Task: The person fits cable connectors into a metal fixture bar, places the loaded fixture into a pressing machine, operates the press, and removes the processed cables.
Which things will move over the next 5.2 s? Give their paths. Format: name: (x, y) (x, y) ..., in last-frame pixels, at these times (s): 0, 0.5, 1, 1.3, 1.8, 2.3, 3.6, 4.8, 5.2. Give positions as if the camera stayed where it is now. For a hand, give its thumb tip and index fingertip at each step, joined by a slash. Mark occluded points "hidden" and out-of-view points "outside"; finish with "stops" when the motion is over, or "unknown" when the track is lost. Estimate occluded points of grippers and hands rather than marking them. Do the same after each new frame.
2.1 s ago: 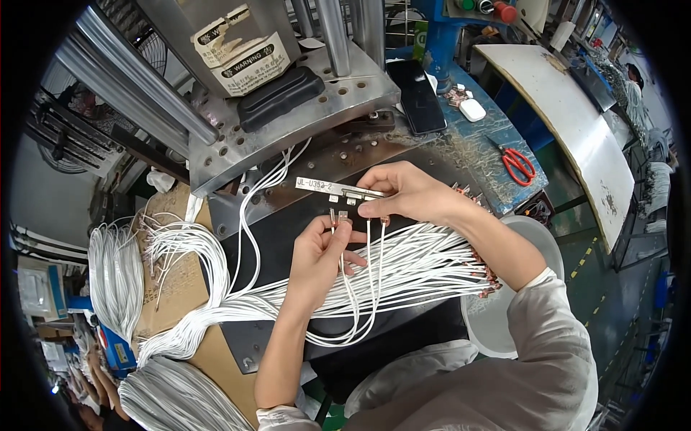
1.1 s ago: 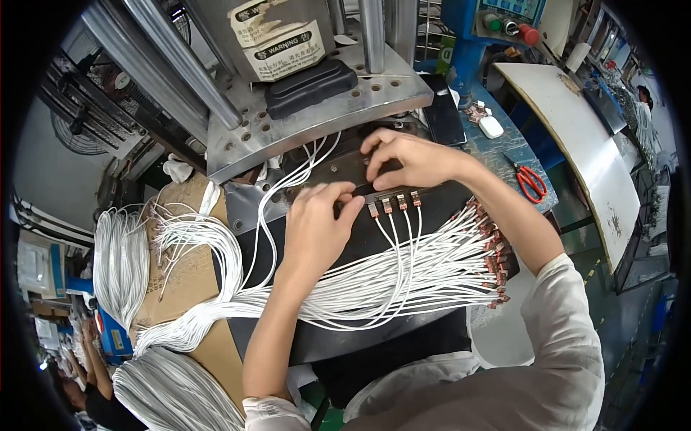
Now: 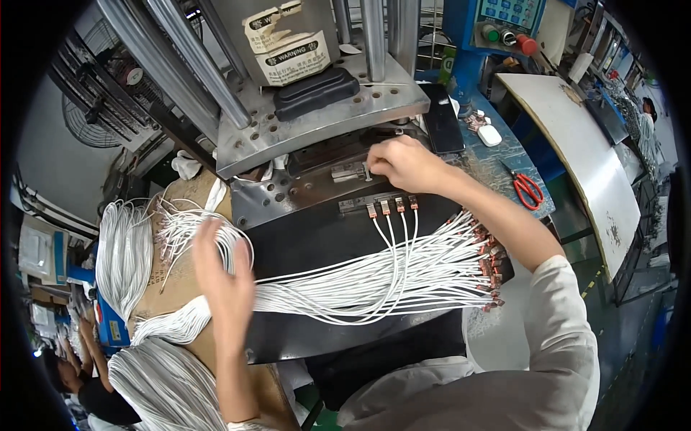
bunch of four white cables: (397, 269) (383, 244) (339, 230) (339, 232) (256, 228) stops
left hand: (229, 251)/(215, 233) (423, 254)/(400, 240) (357, 167)/(346, 175) (351, 163)/(337, 174) (348, 397)/(372, 359) (316, 361)/(322, 347) (322, 281)/(320, 262) (324, 246)/(317, 240) (321, 247)/(317, 242)
right hand: (390, 174)/(391, 167) (413, 199)/(406, 187) (362, 109)/(360, 99) (360, 110)/(360, 97) (460, 365)/(441, 367) (469, 311)/(444, 304) (381, 259)/(375, 251) (429, 226)/(409, 203) (412, 229)/(396, 213)

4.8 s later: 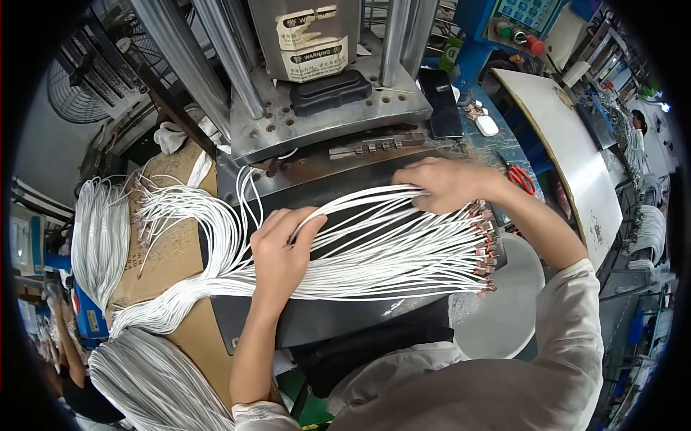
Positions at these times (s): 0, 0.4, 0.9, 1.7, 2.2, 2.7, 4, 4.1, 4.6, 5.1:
metal fixture bar: (377, 147) (377, 147) (377, 147) (377, 147) (367, 161) (366, 165) (376, 195) (380, 192) (389, 175) (389, 175)
bunch of four white cables: (248, 205) (248, 205) (248, 205) (248, 205) (248, 205) (248, 205) (248, 205) (248, 205) (249, 186) (273, 189)
bunch of four white cables: (351, 198) (344, 193) (387, 181) (372, 288) (386, 274) (392, 267) (396, 266) (401, 263) (407, 245) (407, 245)
left hand: (321, 222)/(314, 216) (319, 224)/(314, 218) (311, 208)/(310, 216) (376, 207)/(384, 207) (386, 219)/(383, 216) (382, 211)/(379, 214) (381, 208)/(384, 226) (379, 214)/(374, 234) (329, 143)/(333, 115) (347, 192)/(339, 196)
right hand: (428, 207)/(407, 183) (412, 209)/(395, 192) (445, 189)/(444, 186) (385, 162)/(388, 138) (379, 169)/(382, 173) (380, 176)/(377, 186) (395, 217)/(384, 197) (398, 211)/(386, 192) (362, 96)/(361, 75) (378, 123)/(381, 113)

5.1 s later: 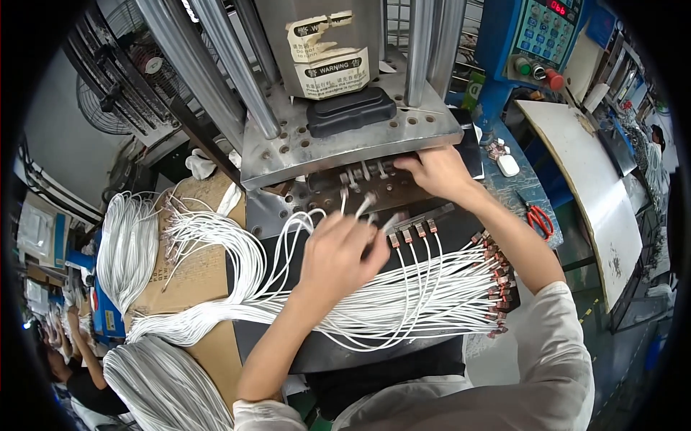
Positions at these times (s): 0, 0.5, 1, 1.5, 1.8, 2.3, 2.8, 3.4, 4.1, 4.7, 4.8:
metal fixture bar: (362, 172) (391, 196) stops
metal fixture bar: (411, 222) (411, 222) (388, 228) hidden hidden hidden hidden hidden hidden hidden hidden
bunch of four white cables: (421, 291) (421, 291) (400, 264) (359, 251) (355, 253) (265, 241) stops
left hand: (367, 236)/(360, 240) (336, 301)/(326, 275) (439, 283)/(417, 275) (377, 188)/(363, 190) (372, 191)/(356, 187) (328, 394)/(352, 383) (315, 369)/(317, 356) (383, 307)/(385, 286) (352, 292)/(342, 274) (346, 262)/(339, 257) (347, 265)/(339, 259)
right hand: (402, 164)/(405, 154) (447, 230)/(438, 220) (423, 216)/(412, 208) (390, 123)/(386, 112) (377, 134)/(374, 119) (452, 374)/(437, 368) (469, 326)/(444, 321) (443, 385)/(417, 369) (396, 250)/(394, 240) (398, 258)/(395, 248) (407, 256)/(404, 245)

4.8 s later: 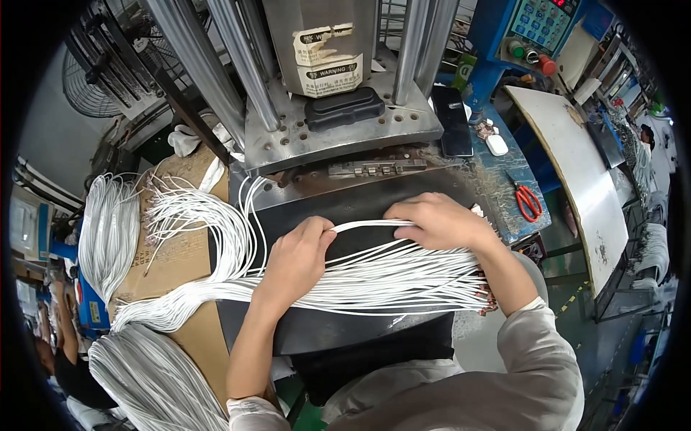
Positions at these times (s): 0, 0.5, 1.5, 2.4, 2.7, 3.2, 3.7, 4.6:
metal fixture bar: (377, 168) (377, 168) (377, 168) (362, 184) (359, 193) (361, 200) (373, 216) (392, 197)
bunch of four white cables: (362, 224) (386, 233) (441, 248) (383, 284) (383, 283) (389, 279) (394, 280) (412, 249)
left hand: (337, 238)/(328, 233) (353, 256)/(343, 247) (459, 211)/(459, 227) (387, 231)/(386, 230) (386, 231)/(385, 233) (386, 227)/(390, 239) (386, 235)/(389, 235) (354, 190)/(346, 182)
right hand: (397, 230)/(394, 220) (434, 224)/(434, 214) (446, 169)/(417, 184) (379, 192)/(375, 205) (379, 198)/(375, 210) (382, 207)/(377, 211) (390, 231)/(383, 217) (381, 156)/(372, 142)

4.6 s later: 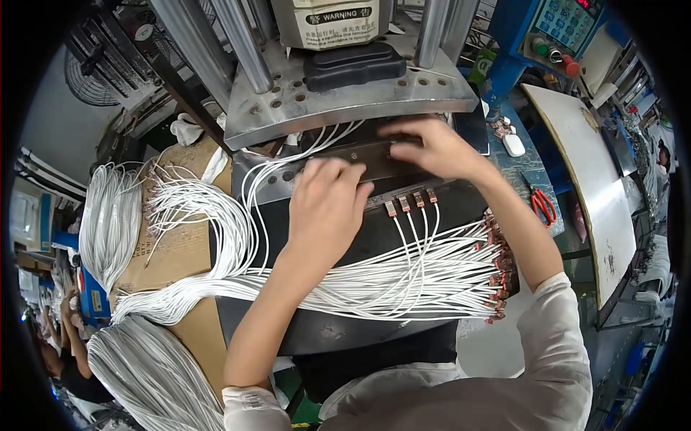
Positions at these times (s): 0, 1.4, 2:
bunch of four white cables: (418, 264) (418, 264) (369, 161)
left hand: (363, 185)/(355, 176) (404, 291)/(398, 258) (408, 156)/(394, 161)
right hand: (393, 150)/(384, 134) (462, 188)/(460, 179) (390, 100)/(387, 88)

